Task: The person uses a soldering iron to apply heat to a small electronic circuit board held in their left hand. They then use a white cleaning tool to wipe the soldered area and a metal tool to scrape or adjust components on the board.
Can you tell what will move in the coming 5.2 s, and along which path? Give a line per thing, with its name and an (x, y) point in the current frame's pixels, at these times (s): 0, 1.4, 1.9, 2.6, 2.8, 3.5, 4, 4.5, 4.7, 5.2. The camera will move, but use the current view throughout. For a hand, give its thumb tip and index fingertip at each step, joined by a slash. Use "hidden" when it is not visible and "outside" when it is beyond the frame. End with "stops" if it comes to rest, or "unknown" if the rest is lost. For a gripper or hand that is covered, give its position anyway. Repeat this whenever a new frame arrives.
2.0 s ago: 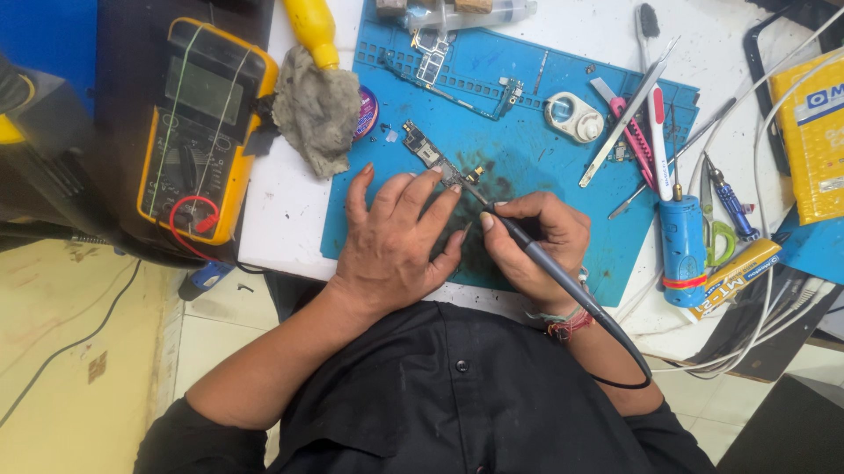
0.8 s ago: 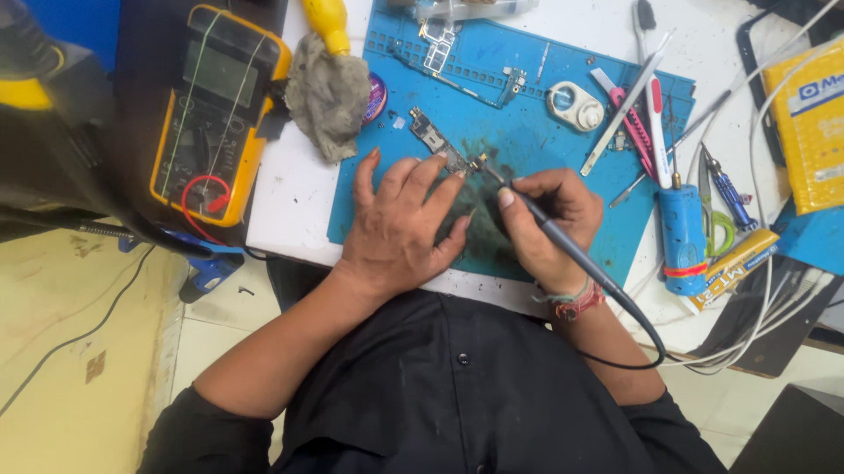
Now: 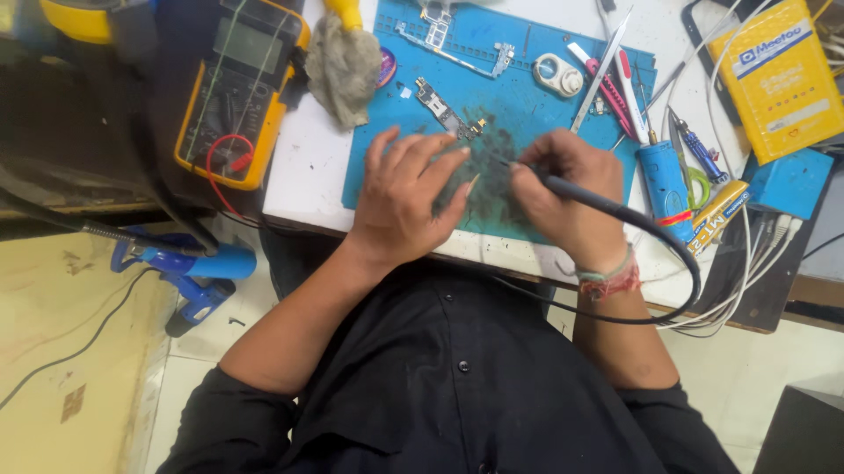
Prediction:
small narrow circuit board: (444, 112) hidden (453, 107) (452, 106) (453, 108) (457, 121) (458, 124) (465, 116) stops
white and red toothbrush: (625, 71) (625, 71) (625, 71) (590, 88) (579, 94) (540, 114) (547, 112) (548, 121) (539, 126) (543, 135)
metal tweezers: (601, 71) (601, 71) (606, 79) (613, 51) stops
left hand: (464, 188)/(463, 153) (380, 250)/(376, 238) (466, 158)/(459, 113) (467, 155)/(460, 120) (469, 155)/(460, 121) (457, 159)/(453, 99) (465, 163)/(452, 94) (457, 167)/(463, 111) (465, 170)/(464, 119) (466, 171)/(463, 121)
right hand: (518, 164)/(528, 162) (332, 4)/outside (621, 53)/(633, 43) (650, 53)/(657, 42) (655, 41)/(666, 37) (522, 126)/(510, 108) (523, 125)/(512, 110) (505, 128)/(510, 119) (491, 137)/(496, 127) (485, 145)/(495, 138)

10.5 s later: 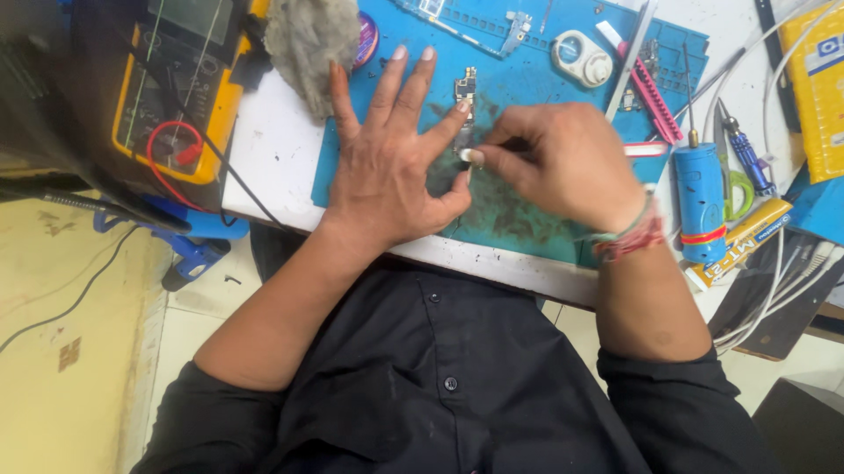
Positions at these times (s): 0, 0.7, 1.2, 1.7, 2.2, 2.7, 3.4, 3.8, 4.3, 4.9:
white and red toothbrush: (559, 153) (579, 154) (570, 157) (562, 156) (552, 146) (555, 161) (549, 154) (554, 144) (554, 143) (565, 149)
left hand: (464, 177)/(465, 110) (466, 181)/(466, 112) (467, 181)/(468, 113) (478, 187)/(467, 103) (485, 179)/(460, 82) (475, 183)/(468, 91) stops
right hand: (479, 155)/(492, 145) (492, 161)/(511, 149) (490, 163)/(511, 152) (488, 152)/(505, 147) (489, 137)/(502, 129) (473, 166)/(486, 155) (470, 165)/(484, 157) (472, 152)/(487, 144) (470, 155)/(486, 146) (480, 163)/(493, 153)

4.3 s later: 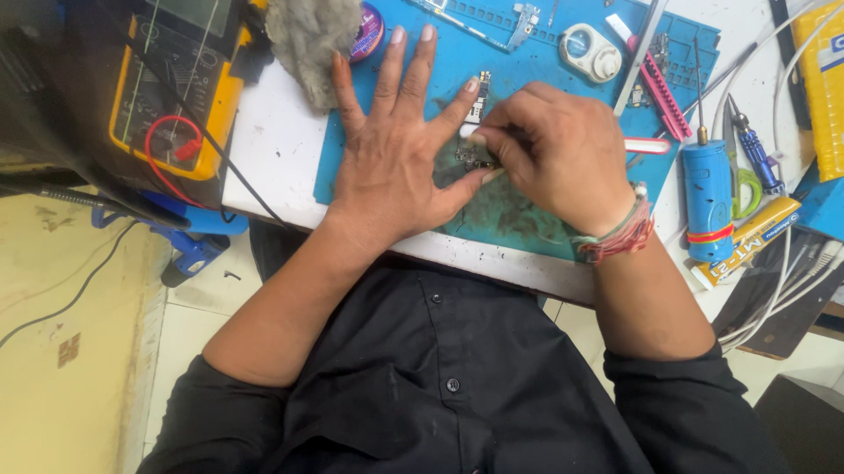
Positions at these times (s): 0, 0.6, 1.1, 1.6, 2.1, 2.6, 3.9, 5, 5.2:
white and red toothbrush: (562, 138) (572, 145) (575, 146) (561, 149) (555, 146) (562, 126) (718, 77) stops
metal tweezers: (640, 54) (640, 54) (640, 54) (640, 54) (640, 54) (640, 54) (607, 94) (565, 142) (566, 142)
right hand: (476, 150)/(492, 141) (486, 158)/(499, 148) (489, 161)/(499, 150) (481, 163)/(498, 153) (479, 160)/(494, 148) (481, 127)/(501, 123) (590, 81)/(608, 40) (500, 146)/(513, 138) (500, 147)/(512, 137)

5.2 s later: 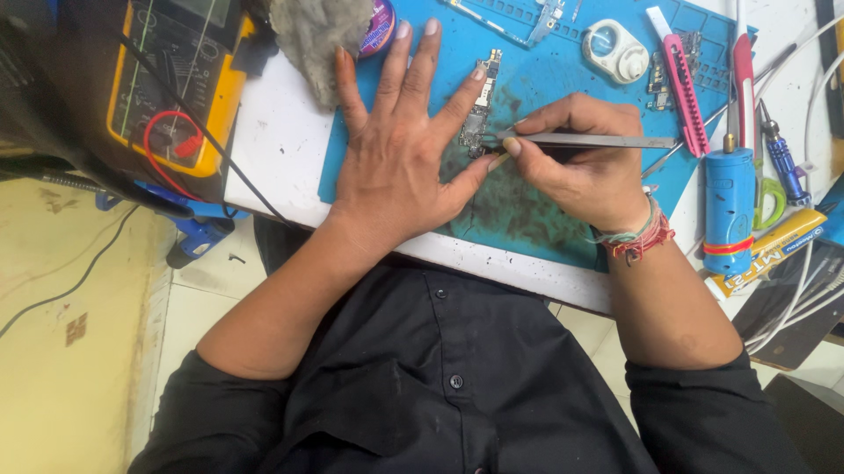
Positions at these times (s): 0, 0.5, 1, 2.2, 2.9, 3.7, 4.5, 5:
small narrow circuit board: (481, 101) (482, 102) (483, 102) (483, 102) (481, 103) (482, 103) (502, 106) (502, 106)
metal tweezers: (583, 141) (580, 143) (581, 140) (584, 142) (580, 144) (590, 140) (616, 112) (611, 114)
left hand: (494, 163)/(480, 74) (493, 163)/(479, 73) (495, 164)/(480, 75) (494, 163)/(481, 73) (494, 164)/(480, 76) (495, 164)/(482, 74) outside outside
right hand: (513, 143)/(526, 134) (513, 143)/(527, 134) (514, 143)/(527, 133) (513, 144)/(527, 135) (514, 145)/(529, 136) (521, 137)/(534, 132) (549, 105)/(556, 101) (545, 108)/(554, 101)

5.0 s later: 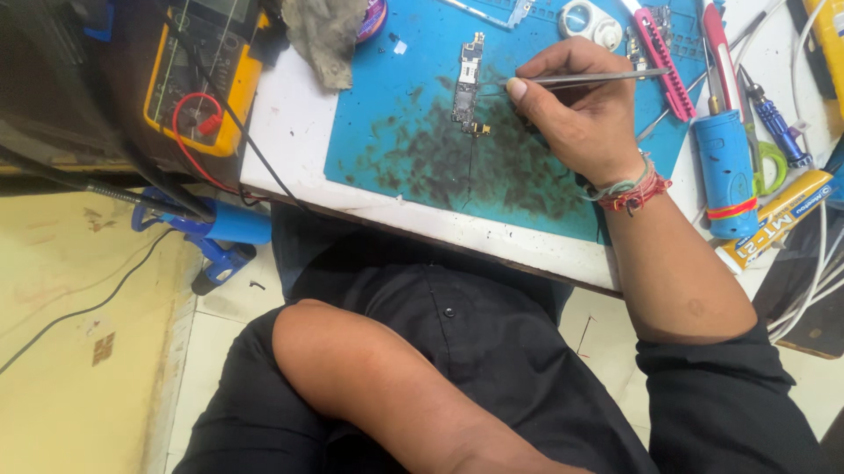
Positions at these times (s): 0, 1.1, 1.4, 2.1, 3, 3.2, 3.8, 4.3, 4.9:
small narrow circuit board: (467, 83) (467, 83) (467, 83) (467, 83) (467, 83) (467, 83) (467, 83) (467, 83) (450, 77)
metal tweezers: (576, 79) (576, 76) (666, 82) (608, 96) (612, 100) (610, 78) (666, 53) (582, 80) (549, 112)
right hand: (518, 84)/(526, 78) (520, 91)/(528, 95) (623, 51)/(613, 54) (554, 94)/(559, 70) (552, 95)/(558, 76) (571, 81)/(567, 64) (631, 38)/(618, 25) (534, 82)/(526, 68) (503, 121)/(512, 113)

